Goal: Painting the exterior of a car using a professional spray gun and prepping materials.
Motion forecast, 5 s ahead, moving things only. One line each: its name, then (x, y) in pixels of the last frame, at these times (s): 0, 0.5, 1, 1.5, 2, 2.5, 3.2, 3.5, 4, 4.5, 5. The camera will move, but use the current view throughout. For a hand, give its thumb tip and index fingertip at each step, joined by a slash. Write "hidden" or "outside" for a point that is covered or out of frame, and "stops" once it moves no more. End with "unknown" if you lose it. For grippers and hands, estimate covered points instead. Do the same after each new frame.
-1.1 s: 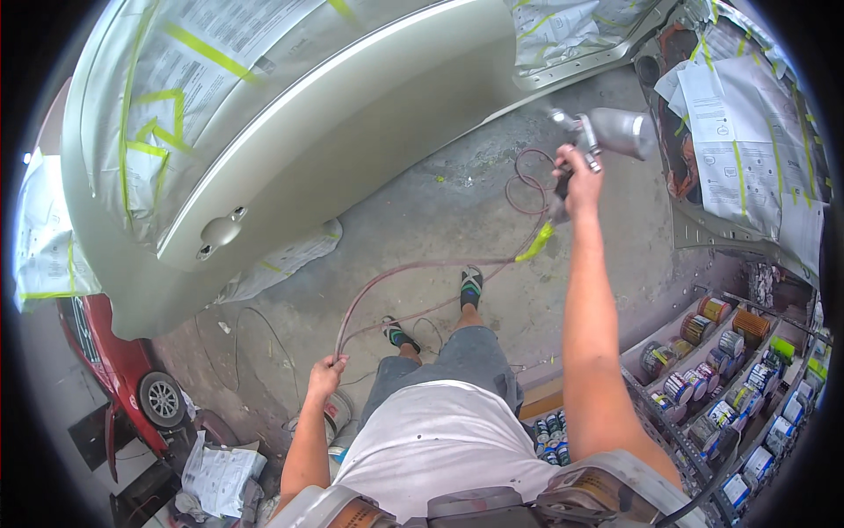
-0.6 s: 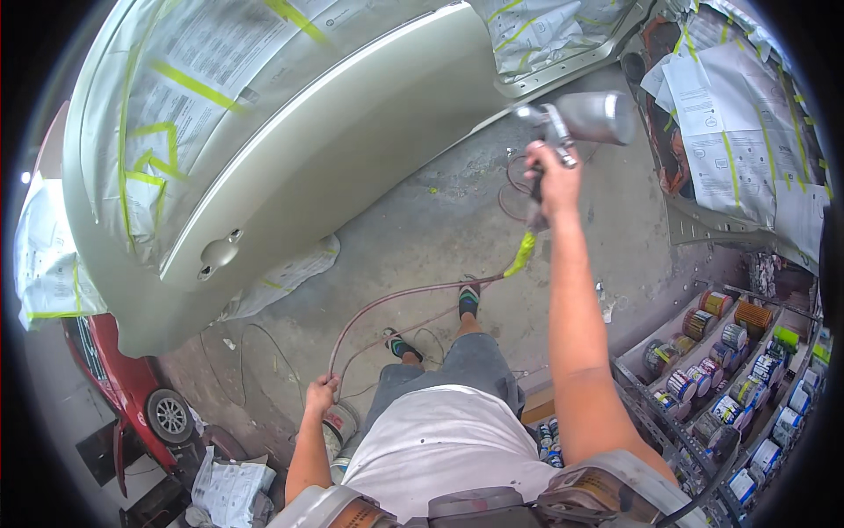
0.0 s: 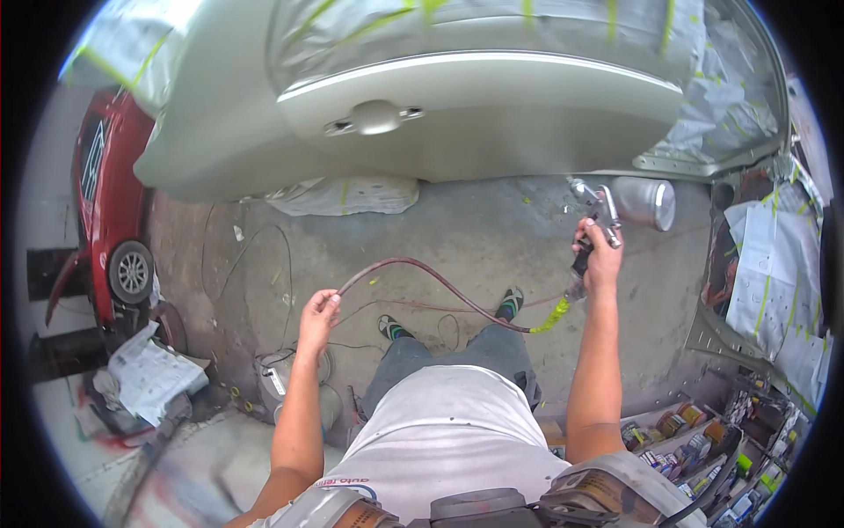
metal spray gun with paint cup: (609, 211) (366, 220) (320, 193) (173, 140) (158, 99) (95, 167) (167, 135) (211, 166) (132, 212) (135, 227) (140, 233)
red air hose with yellow-green tape: (429, 271) (237, 317) (199, 290) (214, 231) (251, 250) (253, 259) (272, 286) (280, 268) (135, 283) (169, 295) (175, 298)
left hand: (336, 299)/(338, 296) (152, 333)/(156, 327) (142, 322)/(140, 318) (174, 266)/(172, 264) (215, 268)/(214, 265) (216, 301)/(218, 298) (215, 280)/(218, 276) (217, 277)/(219, 275) (167, 261)/(180, 250) (163, 263)/(169, 262) (169, 269)/(176, 269)
right hand: (586, 222)/(590, 204) (352, 236)/(358, 226) (306, 206)/(317, 187) (168, 169)/(182, 135) (159, 113)/(170, 115) (97, 177)/(103, 177) (172, 150)/(180, 149) (214, 169)/(222, 166) (132, 225)/(138, 225) (130, 239)/(137, 218) (136, 245)/(142, 228)

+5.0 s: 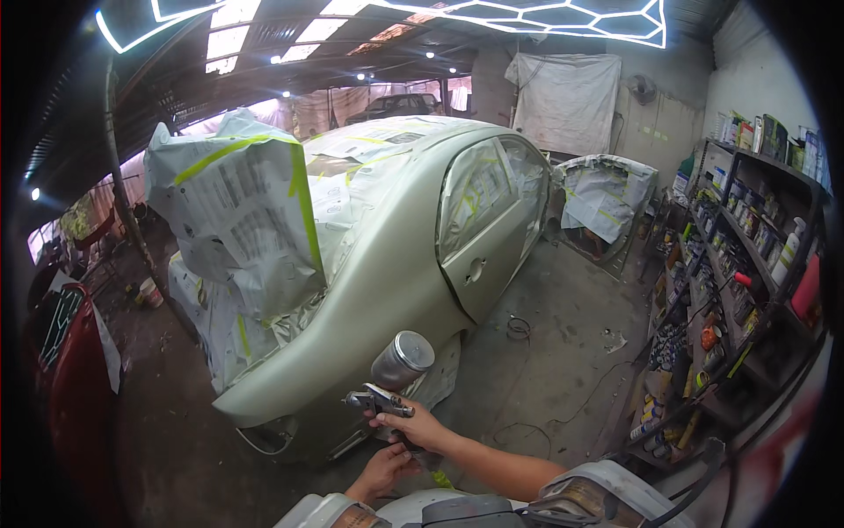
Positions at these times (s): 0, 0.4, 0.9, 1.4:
metal spray gun with paint cup: (385, 393) (406, 386) (409, 388) (414, 394)
red air hose with yellow-green tape: (439, 477) (452, 472) (454, 474) (457, 477)
left hand: (409, 453)/(417, 447) (422, 445)/(429, 440) (426, 448)/(431, 444) (429, 453)/(436, 449)
right hand: (379, 416)/(371, 400) (400, 407)/(393, 386) (402, 411)/(396, 383) (407, 416)/(402, 387)

